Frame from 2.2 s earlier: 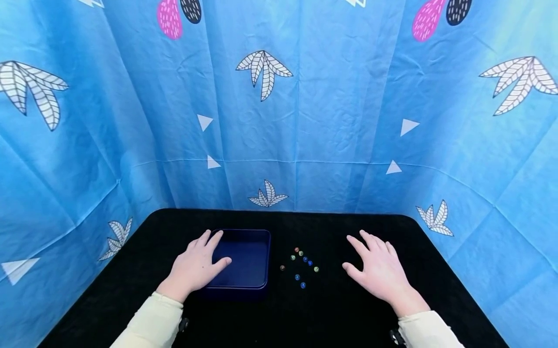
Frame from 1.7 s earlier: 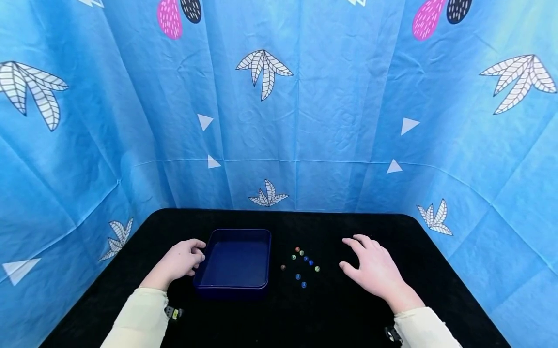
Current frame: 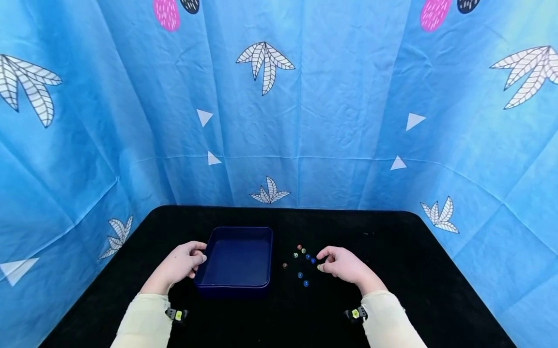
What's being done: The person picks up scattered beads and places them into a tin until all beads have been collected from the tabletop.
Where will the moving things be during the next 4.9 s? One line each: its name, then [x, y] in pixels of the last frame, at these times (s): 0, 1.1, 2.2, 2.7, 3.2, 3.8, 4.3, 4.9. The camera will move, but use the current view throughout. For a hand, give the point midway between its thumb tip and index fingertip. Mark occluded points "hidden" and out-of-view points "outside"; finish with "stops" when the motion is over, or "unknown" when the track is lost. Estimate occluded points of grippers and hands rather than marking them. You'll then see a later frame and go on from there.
yellow-green glass bead: [319, 267] [319, 264] [270, 249] [262, 252] [255, 257] [232, 260] stops
right hand: [316, 266] [315, 266] [266, 251] [257, 253] [252, 255] [254, 254] [269, 249] [305, 251]

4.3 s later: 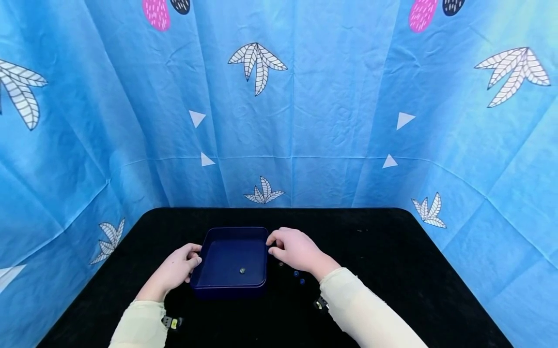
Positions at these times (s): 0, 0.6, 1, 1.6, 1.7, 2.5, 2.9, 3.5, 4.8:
blue glass bead: [308, 260] [308, 260] [308, 260] [308, 259] [308, 259] [309, 256] [302, 254] [292, 252] [225, 254]
right hand: [265, 249] [300, 249] [307, 258] [306, 263] [306, 264] [307, 260] [300, 258] [288, 256] [255, 263]

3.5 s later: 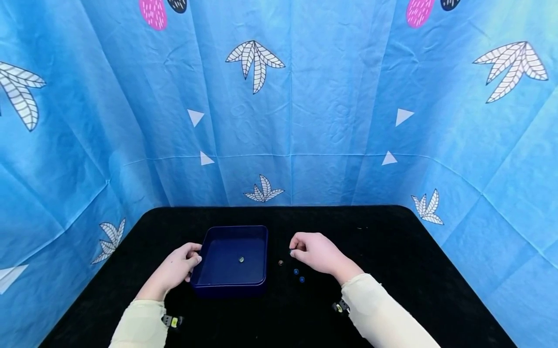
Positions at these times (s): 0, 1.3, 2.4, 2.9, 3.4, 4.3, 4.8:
blue glass bead: [291, 249] [229, 256] stops
right hand: [288, 253] [254, 260] [282, 263] [297, 268] [301, 272] [298, 280] [298, 283]

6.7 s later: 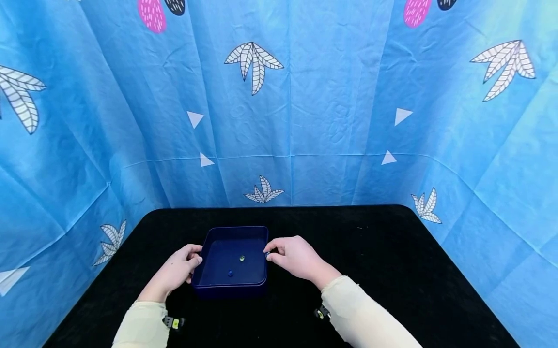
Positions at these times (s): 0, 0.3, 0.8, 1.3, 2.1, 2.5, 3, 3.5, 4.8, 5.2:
blue glass bead: [267, 255] [258, 261] [246, 262] [227, 264] stops
blue glass bead: [304, 253] [304, 253] [304, 253] [304, 253] [304, 253] [304, 253] [302, 253] [302, 252] [261, 243] [247, 246]
right hand: [262, 257] [253, 262] [248, 261] [258, 256] [301, 246] [300, 250] [298, 255] [299, 255] [258, 244] [244, 249]

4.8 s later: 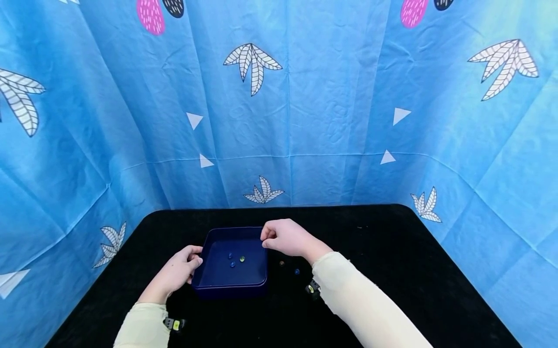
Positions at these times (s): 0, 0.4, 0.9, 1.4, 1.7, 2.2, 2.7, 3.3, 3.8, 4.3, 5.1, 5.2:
blue glass bead: [262, 242] [248, 245] [246, 251] [235, 251] stops
blue glass bead: [296, 272] [296, 272] [296, 272] [296, 272] [296, 272] [296, 272] [296, 272] [297, 271] [296, 271] [290, 262] [261, 249] [259, 248]
right hand: [259, 244] [245, 249] [243, 257] [251, 250] [268, 246] [293, 264] [293, 272] [293, 273] [295, 273] [289, 265] [260, 252] [258, 252]

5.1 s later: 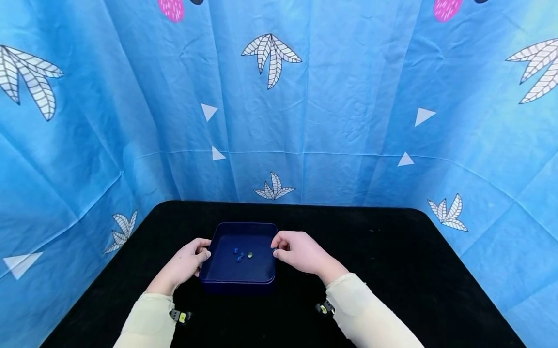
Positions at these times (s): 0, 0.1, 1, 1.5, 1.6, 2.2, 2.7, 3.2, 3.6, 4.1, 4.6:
blue glass bead: [274, 250] [271, 249] [265, 247] [253, 270] stops
right hand: [270, 252] [268, 251] [258, 247] [253, 245] [255, 245] [268, 244] [289, 242] [294, 251] [297, 253] [299, 254] [294, 249]

